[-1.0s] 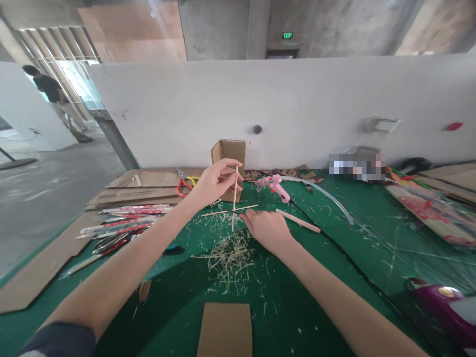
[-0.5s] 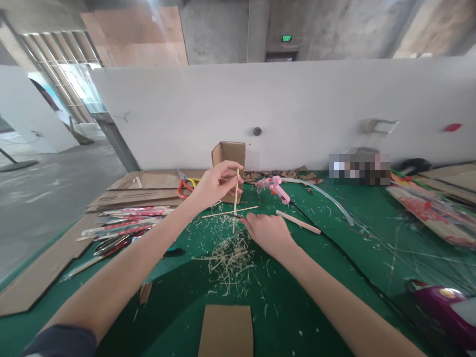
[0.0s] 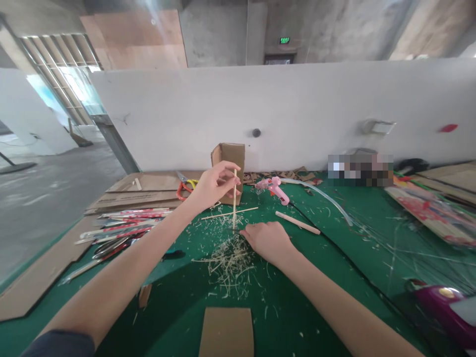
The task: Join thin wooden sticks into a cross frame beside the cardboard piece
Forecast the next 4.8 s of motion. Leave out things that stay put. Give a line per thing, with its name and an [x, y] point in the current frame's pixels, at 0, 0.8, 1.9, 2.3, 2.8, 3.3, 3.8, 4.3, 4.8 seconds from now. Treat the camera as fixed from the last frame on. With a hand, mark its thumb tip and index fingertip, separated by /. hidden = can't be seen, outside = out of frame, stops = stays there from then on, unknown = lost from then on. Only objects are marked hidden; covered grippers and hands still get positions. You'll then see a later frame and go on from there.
thin wooden stick: [234, 201] [234, 201] [228, 193] [217, 169] [236, 194] [238, 204] [237, 204] [239, 189] [239, 195]
small knife with dark handle: [241, 232] [242, 227] [244, 224] [256, 214] [277, 205] [267, 207] [265, 205] [268, 205] [260, 212]
left hand: [239, 180]/[241, 171] [236, 179]/[241, 172] [229, 172]/[230, 158] [222, 165]/[230, 159] [238, 194]/[246, 193] [240, 204]/[243, 208] [241, 204]/[231, 203] [231, 177]/[232, 172] [234, 176]/[237, 175]
right hand: [243, 228]/[253, 232] [243, 227]/[251, 230] [247, 225]/[252, 228] [259, 218]/[254, 214] [271, 201]/[271, 210] [262, 207]/[269, 221] [263, 208]/[267, 218] [264, 206]/[268, 217] [257, 211]/[262, 222]

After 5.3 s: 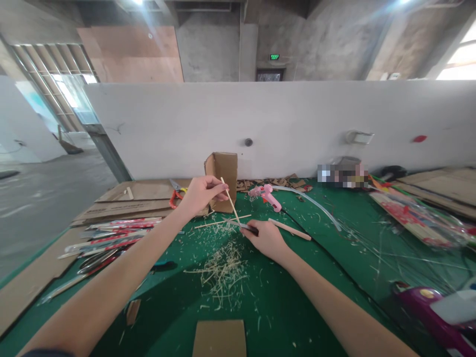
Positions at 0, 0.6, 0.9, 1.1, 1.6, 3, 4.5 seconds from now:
thin wooden stick: [232, 204] [232, 203] [231, 203] [232, 202] [231, 201] [229, 206] [225, 214]
small knife with dark handle: [247, 227] [244, 228] [244, 229] [244, 228] [245, 225] [241, 232] [238, 219]

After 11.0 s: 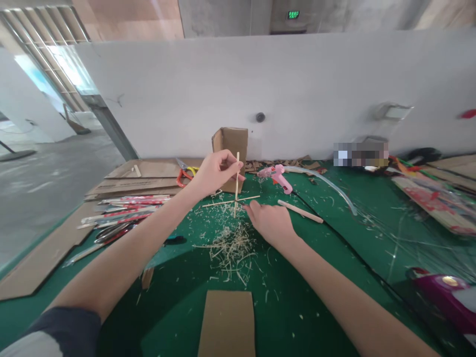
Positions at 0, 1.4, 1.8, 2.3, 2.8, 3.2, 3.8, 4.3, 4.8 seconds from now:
right hand: [248, 207]/[257, 211] [245, 208]/[252, 212] [242, 210]/[250, 213] [244, 204]/[251, 208] [245, 206]/[253, 208] [246, 205]/[253, 208] [242, 209]/[250, 211] [240, 213]/[249, 220] [246, 208]/[254, 212]

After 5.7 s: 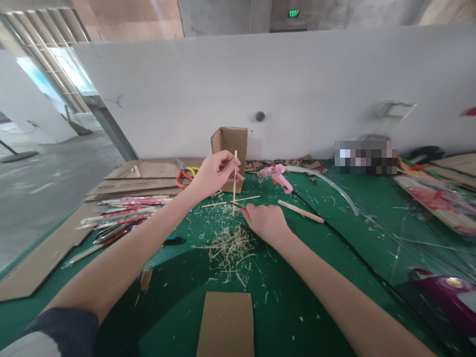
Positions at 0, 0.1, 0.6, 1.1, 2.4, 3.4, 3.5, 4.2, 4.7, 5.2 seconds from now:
left hand: [243, 162]/[240, 168] [243, 163]/[242, 169] [244, 163]/[242, 169] [246, 166]/[247, 172] [243, 164]/[247, 170] [242, 164]/[246, 162] [243, 165]/[244, 153] stops

